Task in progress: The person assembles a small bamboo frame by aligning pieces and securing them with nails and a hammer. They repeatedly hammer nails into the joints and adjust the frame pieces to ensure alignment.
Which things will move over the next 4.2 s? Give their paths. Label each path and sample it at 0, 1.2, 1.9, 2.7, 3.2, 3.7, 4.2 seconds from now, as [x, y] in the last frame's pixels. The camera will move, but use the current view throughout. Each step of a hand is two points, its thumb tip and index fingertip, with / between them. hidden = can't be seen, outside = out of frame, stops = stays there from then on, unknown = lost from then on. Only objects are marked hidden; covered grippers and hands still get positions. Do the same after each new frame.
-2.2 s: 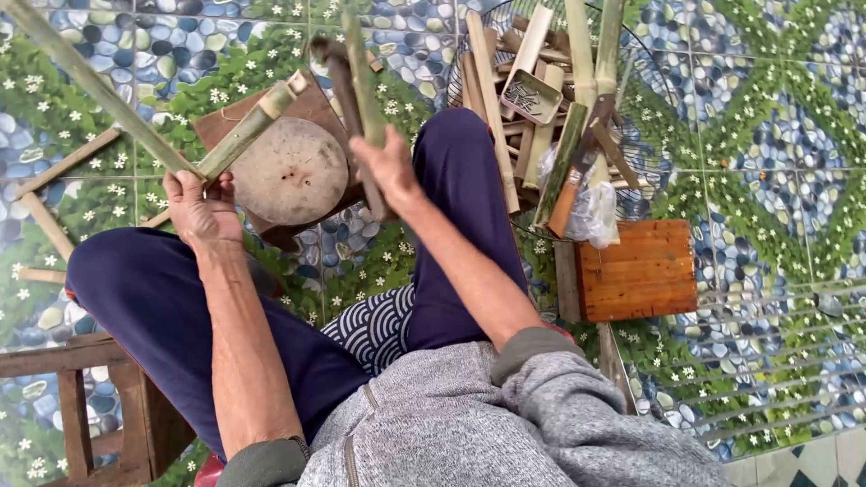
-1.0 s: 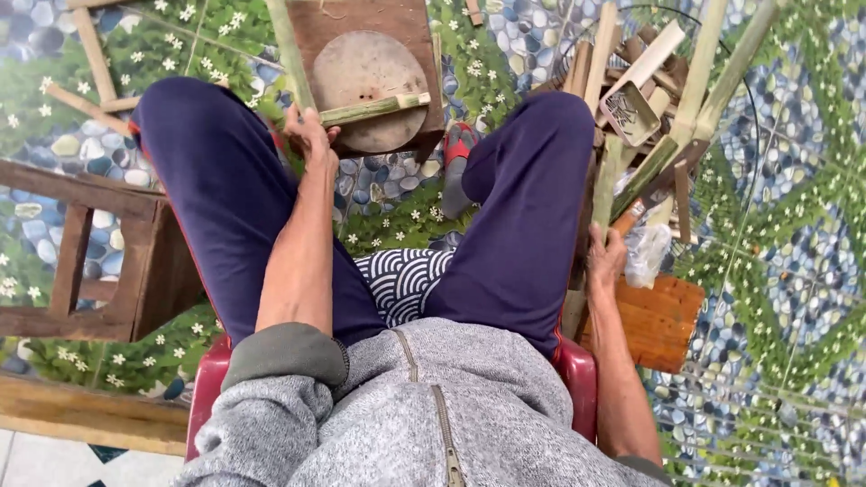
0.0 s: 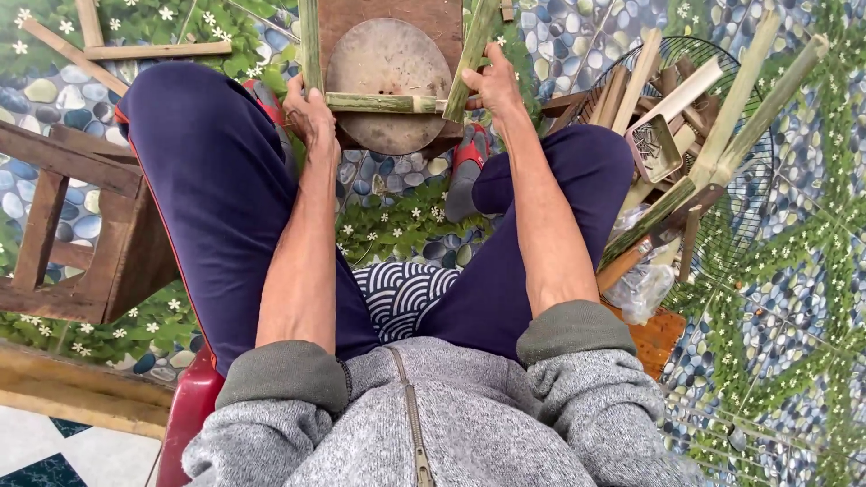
straight green bamboo strip: [472, 54] [455, 67] [451, 69] [451, 70] [436, 76] [443, 80] [462, 77]
left hand: [311, 93]/[308, 73] [314, 94]/[310, 72] [296, 86]/[310, 75] [309, 93]/[310, 76] [295, 92]/[295, 76] [304, 95]/[296, 78] [305, 104]/[295, 85]
right hand: [464, 73]/[474, 62] [451, 80]/[449, 70] [448, 84]/[446, 69] [448, 85]/[447, 76] [435, 91]/[434, 79] [440, 92]/[441, 82] [457, 84]/[463, 75]

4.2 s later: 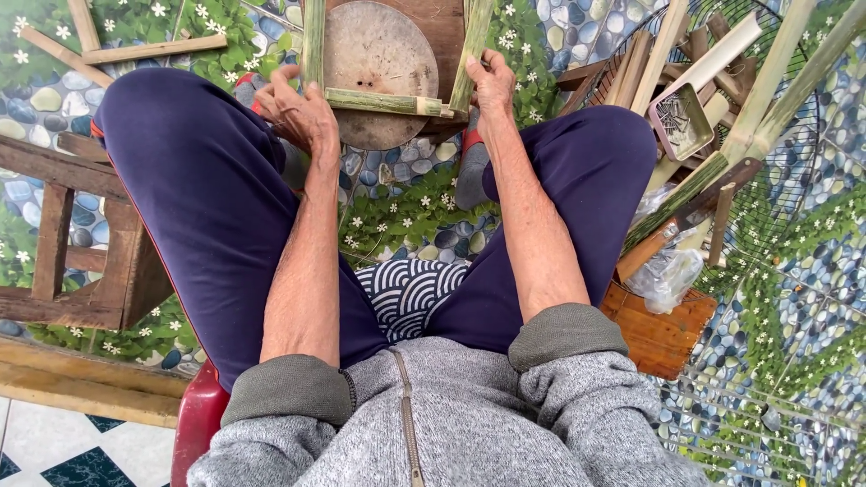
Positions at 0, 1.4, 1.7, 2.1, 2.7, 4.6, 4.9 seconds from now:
straight green bamboo strip: [472, 51] [422, 50] [420, 51] [420, 42] [427, 28] [432, 35] [427, 51]
left hand: [310, 93]/[297, 74] [382, 77]/[387, 83] [384, 101]/[392, 96] [387, 109]/[418, 81] [392, 86]/[423, 83] [406, 84]/[426, 84] [418, 68]/[421, 88]
right hand: [467, 60]/[473, 49] [420, 45]/[422, 31] [418, 45]/[420, 33] [417, 44]/[420, 30] [596, 16]/outside [599, 21]/[595, 10] [465, 81]/[444, 82]

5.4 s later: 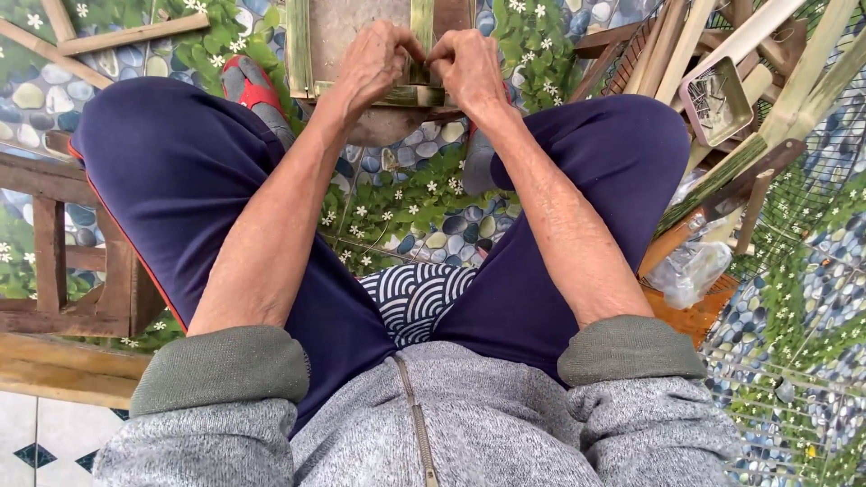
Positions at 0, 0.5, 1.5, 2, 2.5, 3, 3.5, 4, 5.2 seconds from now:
straight green bamboo strip: [421, 34] [416, 17] [420, 18] [463, 50] [452, 51] [450, 51] [452, 50] [425, 17] [409, 25]
left hand: [390, 57]/[422, 62] [398, 68]/[413, 66] [393, 84]/[406, 49] [385, 81]/[411, 77] [397, 71]/[419, 81] [425, 83]/[433, 81] [406, 89]/[438, 83] [388, 62]/[394, 44] [387, 52]/[391, 50]
right hand: [438, 59]/[429, 61] [458, 20]/[454, 17] outside [464, 13]/[467, 15] [453, 15]/[456, 16] [452, 14]/[454, 11] [452, 12]/[456, 10] outside [452, 25]/[452, 29]

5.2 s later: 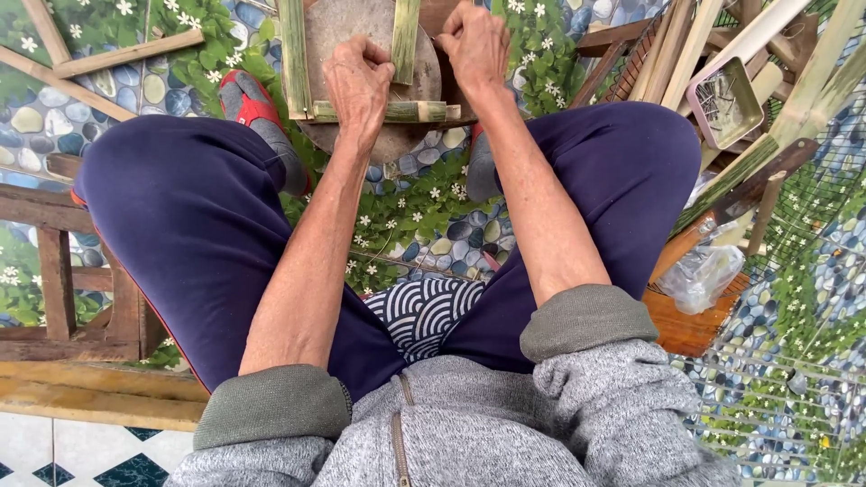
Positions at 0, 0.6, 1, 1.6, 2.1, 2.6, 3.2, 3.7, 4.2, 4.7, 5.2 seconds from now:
straight green bamboo strip: [405, 39] [405, 28] [405, 28] [408, 27] [408, 18] [404, 21] stops
left hand: [383, 67]/[387, 65] [386, 67]/[389, 65] [388, 69]/[389, 68] [391, 70]/[393, 64] [389, 70]/[390, 60] [399, 72]/[396, 68] [397, 73]/[395, 67] [391, 83]/[396, 70] stops
right hand: [449, 35]/[448, 40] [411, 62]/[406, 65] [412, 62]/[411, 67] [429, 55]/[420, 63] [425, 47]/[417, 62] [419, 66]/[412, 63] [426, 63]/[418, 69] [410, 68]/[411, 54] [408, 70]/[410, 69] stops

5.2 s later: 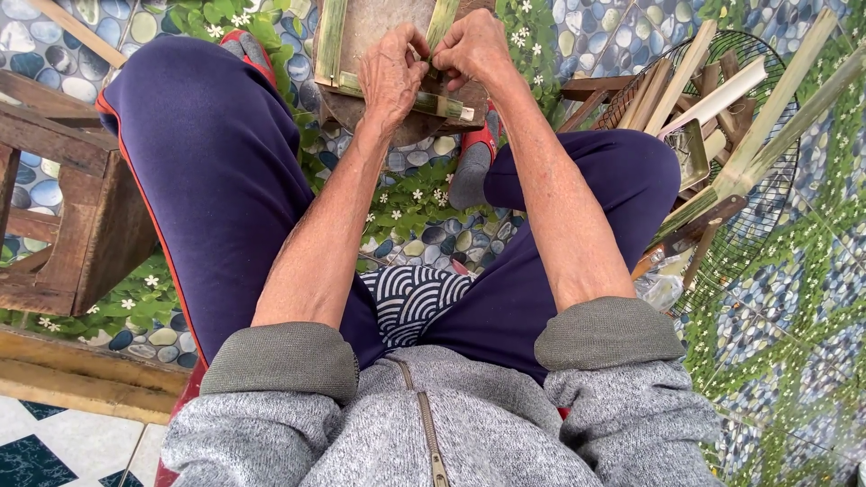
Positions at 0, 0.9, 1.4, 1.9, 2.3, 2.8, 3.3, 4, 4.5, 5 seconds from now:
right hand: [432, 60]/[437, 63] [428, 53]/[443, 45] [435, 48]/[447, 38] [440, 47]/[436, 36] [427, 52]/[434, 35] [434, 51]/[441, 35] [434, 47]/[442, 36] [434, 46]/[440, 32] stops

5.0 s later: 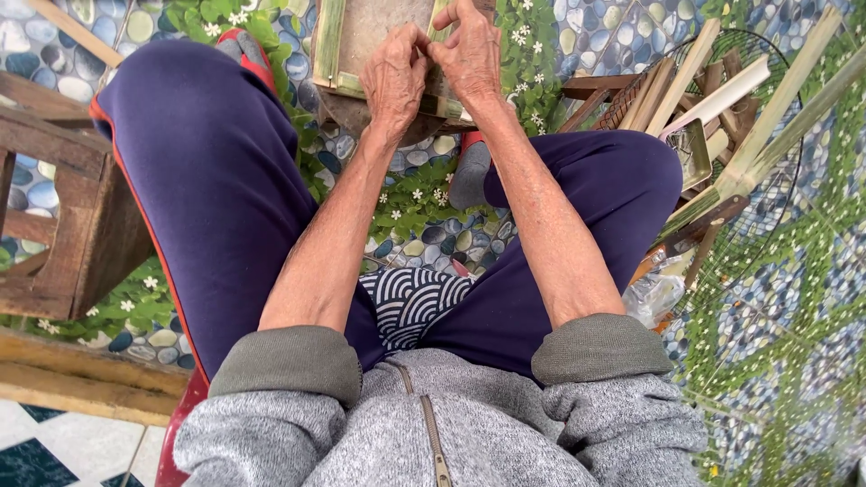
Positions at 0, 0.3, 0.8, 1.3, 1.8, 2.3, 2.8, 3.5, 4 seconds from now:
straight green bamboo strip: [441, 23] [446, 15] outside outside [453, 0] outside outside outside outside
claw hammer with wooden handle: hidden hidden [646, 244] [631, 248] [684, 256] [550, 126] [474, 106] [480, 93] [472, 96]
right hand: [431, 46]/[439, 29] [431, 47]/[443, 30] [436, 49]/[453, 20] [620, 224]/[643, 208] [665, 227]/[672, 227] [519, 117]/[526, 90] [455, 100]/[476, 73] [464, 90]/[480, 66] [455, 90]/[474, 67]

